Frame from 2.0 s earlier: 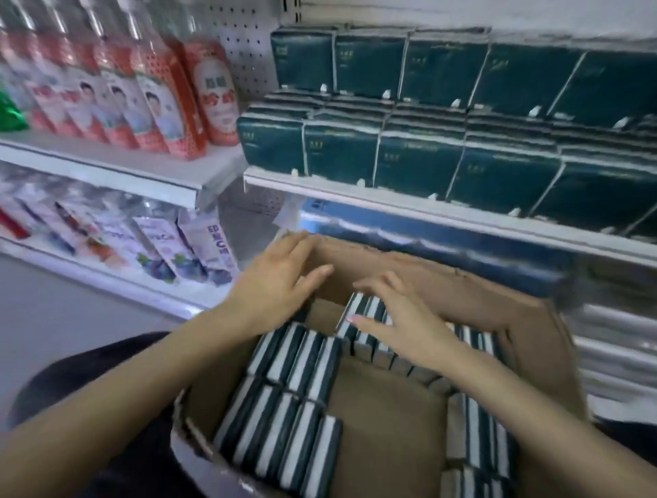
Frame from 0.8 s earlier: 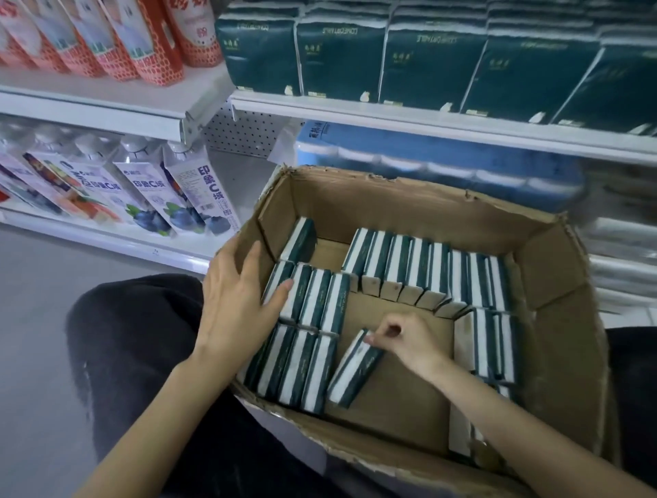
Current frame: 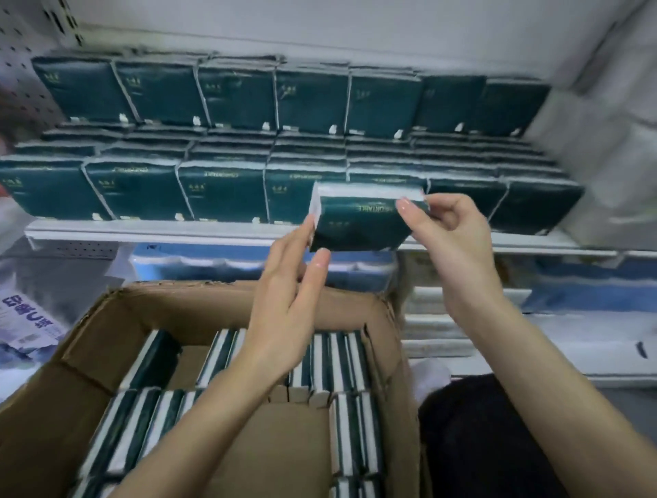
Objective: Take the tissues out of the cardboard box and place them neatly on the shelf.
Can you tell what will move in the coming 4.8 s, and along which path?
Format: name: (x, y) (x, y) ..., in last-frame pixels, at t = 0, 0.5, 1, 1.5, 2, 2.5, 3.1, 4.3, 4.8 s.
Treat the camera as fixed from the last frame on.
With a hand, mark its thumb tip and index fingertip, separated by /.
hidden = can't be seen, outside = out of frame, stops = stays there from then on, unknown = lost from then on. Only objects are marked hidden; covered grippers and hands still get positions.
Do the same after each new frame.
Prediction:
green tissue pack: (366, 218) (468, 131) (452, 112) (453, 109) (449, 114) stops
green tissue pack: (192, 424) (192, 424) (192, 424) (192, 424) (192, 424) (192, 424) (190, 428) (216, 443) (231, 419)
left hand: (324, 252)/(314, 210) (418, 122)/(414, 109) (382, 108)/(384, 67) (395, 97)/(392, 51) (290, 143)/(285, 88) (126, 341)/(126, 294) (71, 414)/(40, 372) (77, 415)/(47, 374) (100, 420)/(95, 375)
right hand: (401, 199)/(417, 196) (477, 128)/(504, 109) (466, 102)/(488, 80) (463, 91)/(494, 58) (315, 137)/(322, 87) (188, 356)/(197, 317) (177, 436)/(195, 385) (225, 425)/(236, 419) (244, 394)/(250, 403)

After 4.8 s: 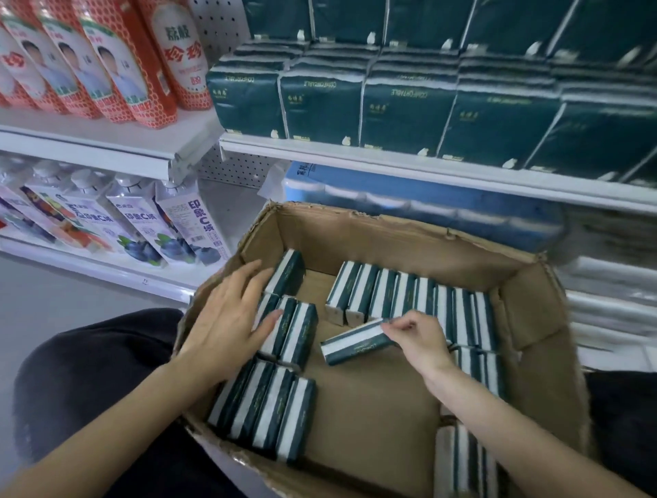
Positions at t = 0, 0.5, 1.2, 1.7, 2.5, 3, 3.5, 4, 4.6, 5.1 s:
green tissue pack: (357, 342) (580, 157) outside outside outside outside stops
green tissue pack: (445, 313) (445, 313) (445, 313) (445, 313) (445, 313) (445, 313) (445, 313) (445, 317) (438, 369) (422, 405)
left hand: (281, 308)/(270, 273) (576, 184)/(551, 111) outside outside outside (549, 200)/(536, 147) (408, 322)/(396, 286) (411, 325)/(402, 292) (407, 321)/(400, 293) (387, 310)/(381, 293)
right hand: (379, 322)/(385, 331) outside outside outside outside (576, 236)/(558, 169) (435, 340)/(442, 296) (439, 326)/(440, 282) (435, 349)/(439, 330) (418, 370)/(434, 368)

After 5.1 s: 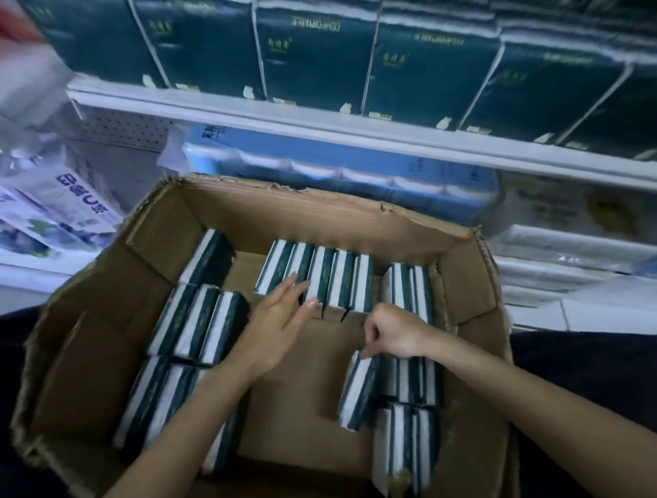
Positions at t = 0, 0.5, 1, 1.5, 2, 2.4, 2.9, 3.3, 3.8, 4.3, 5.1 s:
green tissue pack: (359, 390) (290, 206) outside outside outside stops
green tissue pack: (398, 286) (398, 286) (398, 286) (398, 286) (398, 286) (398, 286) (398, 286) (395, 297) (391, 298) (395, 292) (277, 67)
left hand: (314, 300)/(312, 276) (111, 167)/(168, 151) outside outside outside (181, 82)/(198, 45) (346, 289)/(348, 250) (362, 303)/(358, 284) (357, 306)/(354, 285) (339, 298)/(337, 269) (176, 60)/(193, 29)
right hand: (354, 356)/(370, 353) (325, 170)/(347, 186) outside outside outside (282, 108)/(286, 51) (390, 288)/(395, 254) (390, 299)/(393, 260) (387, 290)/(391, 270) (389, 274)/(398, 274) (357, 38)/(368, 50)

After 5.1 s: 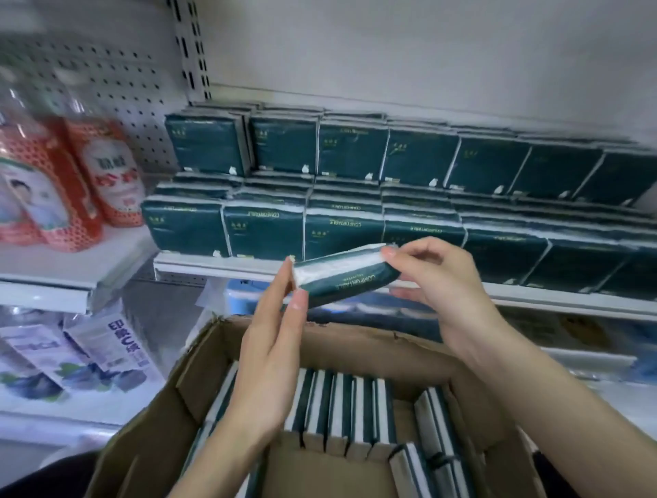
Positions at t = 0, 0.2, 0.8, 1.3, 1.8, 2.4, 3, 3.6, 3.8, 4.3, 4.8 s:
green tissue pack: (344, 274) (322, 208) (288, 142) (279, 149) (276, 154) stops
green tissue pack: (413, 471) (413, 471) (413, 471) (413, 471) (413, 471) (418, 497) outside outside outside outside (391, 430)
left hand: (299, 286)/(290, 253) (282, 205)/(262, 169) (201, 117)/(148, 97) (203, 135)/(191, 133) (213, 141)/(170, 89) outside/(355, 472) outside outside outside outside (369, 446)/(328, 380)
right hand: (384, 247)/(390, 252) (344, 208)/(373, 175) (293, 137)/(312, 113) (289, 143)/(295, 119) (301, 176)/(301, 128) (403, 483)/(395, 435) outside/(406, 443) (400, 486)/(413, 463) (410, 477)/(421, 457) outside (416, 385)/(431, 398)

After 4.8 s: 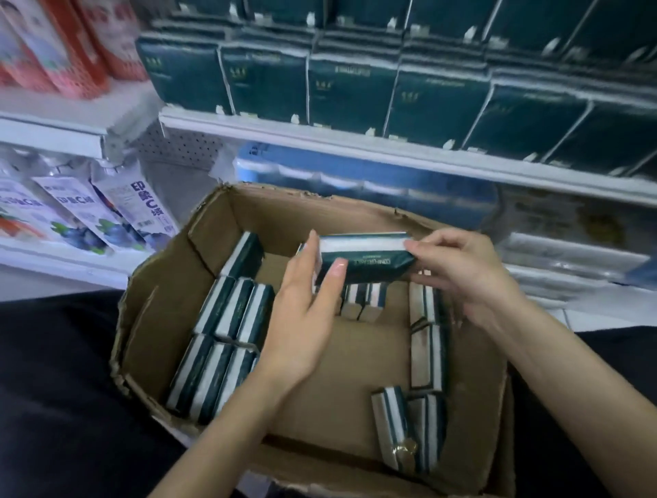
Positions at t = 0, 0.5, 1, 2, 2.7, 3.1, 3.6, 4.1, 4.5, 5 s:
green tissue pack: (364, 258) outside outside outside stops
green tissue pack: (393, 428) hidden hidden hidden (394, 429) (394, 436) (405, 440) (370, 337) (398, 176) outside
left hand: (341, 263)/(317, 224) outside outside (351, 42)/outside (327, 420)/(337, 392) (319, 401)/(323, 375) (338, 462)/(330, 437) (326, 370)/(327, 343) (349, 162)/(352, 141) outside
right hand: (402, 240)/(413, 250) (405, 5)/outside outside (405, 115)/(410, 80) (388, 407)/(392, 382) (389, 421)/(398, 397) (393, 415)/(403, 407) (392, 320)/(409, 331) (453, 148)/(461, 171) outside

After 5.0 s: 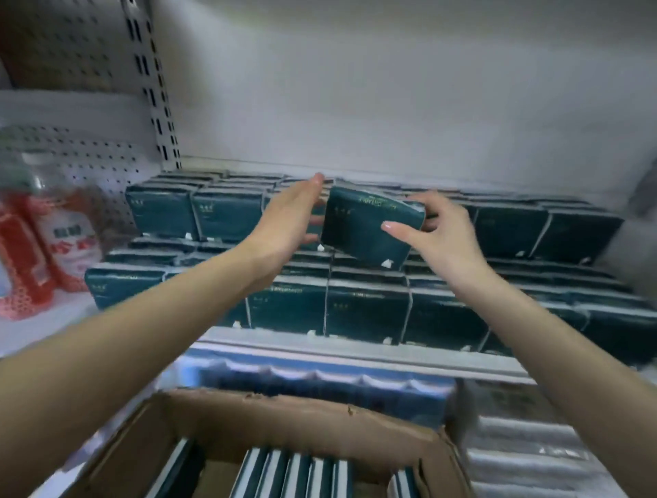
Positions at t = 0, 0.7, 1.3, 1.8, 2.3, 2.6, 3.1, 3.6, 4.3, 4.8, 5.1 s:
green tissue pack: (343, 480) (343, 480) (343, 480) (343, 480) (343, 480) (343, 480) outside outside outside (381, 364) (429, 290)
left hand: (320, 176)/(330, 184) (337, 206)/(326, 187) (354, 218)/(353, 178) (339, 320)/(340, 270) outside/(291, 452) outside/(292, 478) outside/(307, 480) outside/(304, 480) (281, 493)/(280, 470) (334, 405)/(337, 367) (397, 304)/(391, 264)
right hand: (374, 222)/(396, 201) (378, 217)/(398, 195) (393, 225)/(420, 190) (369, 328)/(383, 284) outside/(351, 472) outside/(347, 469) outside/(347, 456) outside/(343, 493) outside (426, 353)/(432, 365) (448, 301)/(475, 262)

